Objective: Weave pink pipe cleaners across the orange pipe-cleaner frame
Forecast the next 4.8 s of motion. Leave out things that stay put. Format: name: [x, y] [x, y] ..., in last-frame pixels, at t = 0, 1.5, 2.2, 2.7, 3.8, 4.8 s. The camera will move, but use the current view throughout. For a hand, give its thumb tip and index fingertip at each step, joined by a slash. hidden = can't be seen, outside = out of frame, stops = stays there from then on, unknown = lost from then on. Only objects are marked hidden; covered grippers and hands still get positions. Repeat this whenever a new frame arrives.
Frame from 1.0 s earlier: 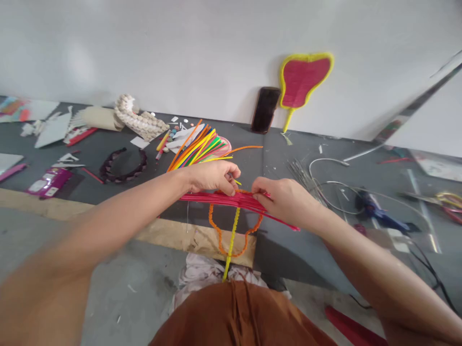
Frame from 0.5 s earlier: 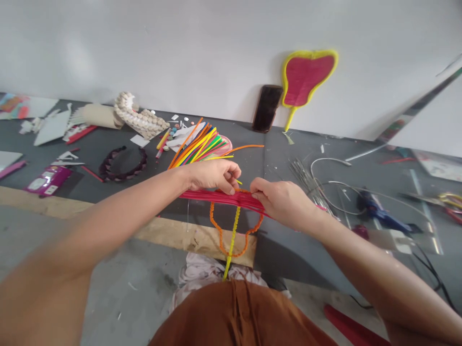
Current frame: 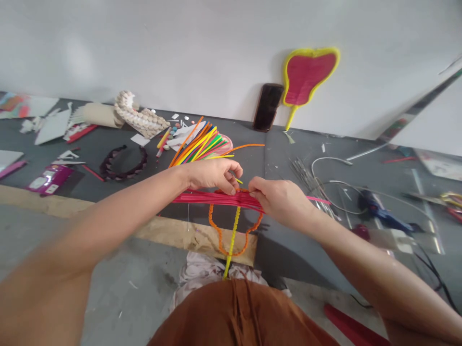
orange pipe-cleaner frame with yellow stem and pink weave: [237, 215] [239, 210] [229, 206] [230, 201] stops
single pink pipe cleaner: [278, 196] [265, 197] [261, 184] [229, 183] [231, 183] [229, 179]
left hand: [234, 196]/[238, 180] [236, 186]/[235, 178] [221, 179]/[220, 184] [190, 163]/[190, 168] [244, 210]/[241, 189] [226, 198]/[227, 192]
right hand: [257, 191]/[252, 194] [239, 171]/[235, 173] [219, 209]/[216, 194] [219, 209]/[215, 197] [252, 181]/[252, 187] [254, 177]/[253, 175]

